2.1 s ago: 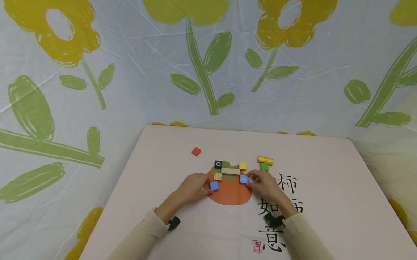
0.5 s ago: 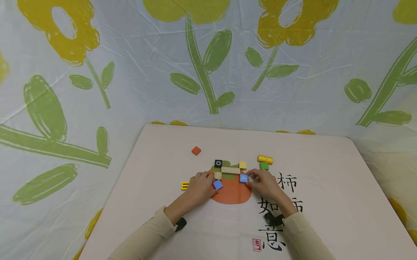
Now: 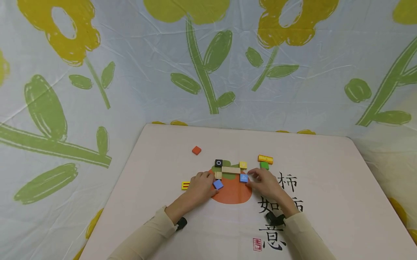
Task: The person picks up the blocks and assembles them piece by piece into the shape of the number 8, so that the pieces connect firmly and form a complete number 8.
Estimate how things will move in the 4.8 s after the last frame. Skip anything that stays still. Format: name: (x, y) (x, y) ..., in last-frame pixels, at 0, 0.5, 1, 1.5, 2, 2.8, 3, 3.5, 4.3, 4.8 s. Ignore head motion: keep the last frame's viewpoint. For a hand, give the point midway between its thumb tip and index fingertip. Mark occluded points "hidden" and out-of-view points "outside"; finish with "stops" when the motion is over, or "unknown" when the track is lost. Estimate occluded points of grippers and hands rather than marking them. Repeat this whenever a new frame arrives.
dark blue square block: hidden (268, 192) (268, 192) (269, 191) (270, 191) (264, 191) (258, 190) (245, 188) stops
right hand: (249, 179) (258, 177) (270, 181) (273, 189) (272, 191) (267, 192) (261, 192) (248, 191) stops

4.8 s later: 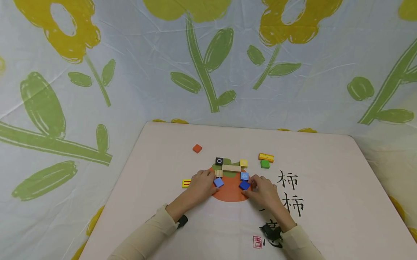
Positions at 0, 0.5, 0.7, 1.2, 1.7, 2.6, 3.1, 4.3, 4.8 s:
left hand: (217, 186) (218, 185) (218, 185) (218, 186) (219, 187) (211, 186) (194, 186) (187, 187) (189, 187)

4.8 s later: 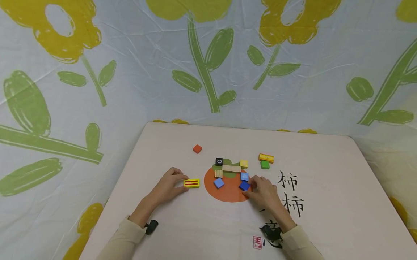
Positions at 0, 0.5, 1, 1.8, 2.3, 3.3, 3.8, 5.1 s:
yellow block with red stripes: (192, 183) (209, 185) (227, 185) (232, 187) stops
left hand: (189, 186) (205, 188) (225, 188) (230, 188) stops
right hand: (248, 190) (248, 190) (248, 189) (248, 190) (248, 189) (248, 189) (248, 189) (266, 167)

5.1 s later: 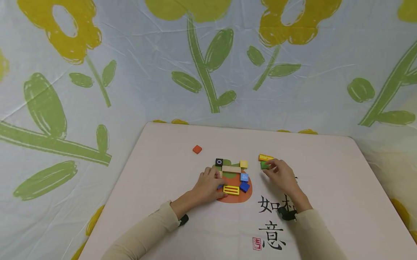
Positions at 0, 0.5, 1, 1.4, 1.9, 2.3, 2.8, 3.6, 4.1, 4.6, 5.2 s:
green square block: (265, 165) (265, 166) (265, 167) (259, 161) (246, 152) (243, 155) stops
left hand: (229, 192) (229, 192) (228, 192) (228, 192) (228, 192) (228, 192) (227, 193) (227, 193) (227, 192) (214, 170) (196, 149)
right hand: (267, 168) (269, 168) (268, 169) (263, 162) (249, 153) (247, 155) stops

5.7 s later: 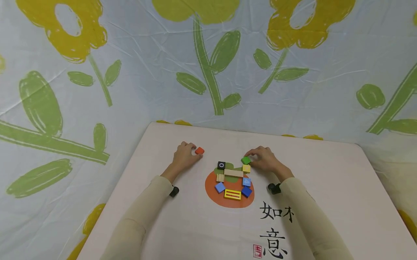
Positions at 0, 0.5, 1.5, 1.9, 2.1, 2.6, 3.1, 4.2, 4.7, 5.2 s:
red square block: (199, 151) (200, 150) (221, 155) (223, 157) stops
left hand: (199, 153) (201, 153) (222, 155) stops
right hand: (249, 161) (249, 161) (249, 161) (249, 161) (249, 161) (249, 161) (249, 161) (261, 156) (272, 159) (274, 163)

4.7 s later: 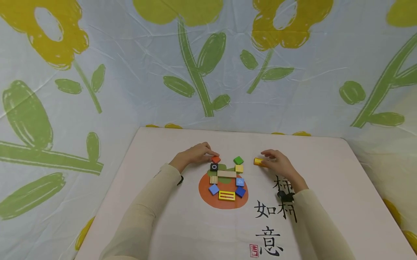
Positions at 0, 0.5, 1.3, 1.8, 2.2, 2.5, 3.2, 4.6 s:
yellow cylinder block: (260, 162) (261, 162) (261, 162) (255, 159) (241, 154) (233, 153) (227, 155) (227, 157)
right hand: (263, 158) (265, 161) (265, 164) (259, 161) (244, 155) (237, 155) (230, 157) (229, 158)

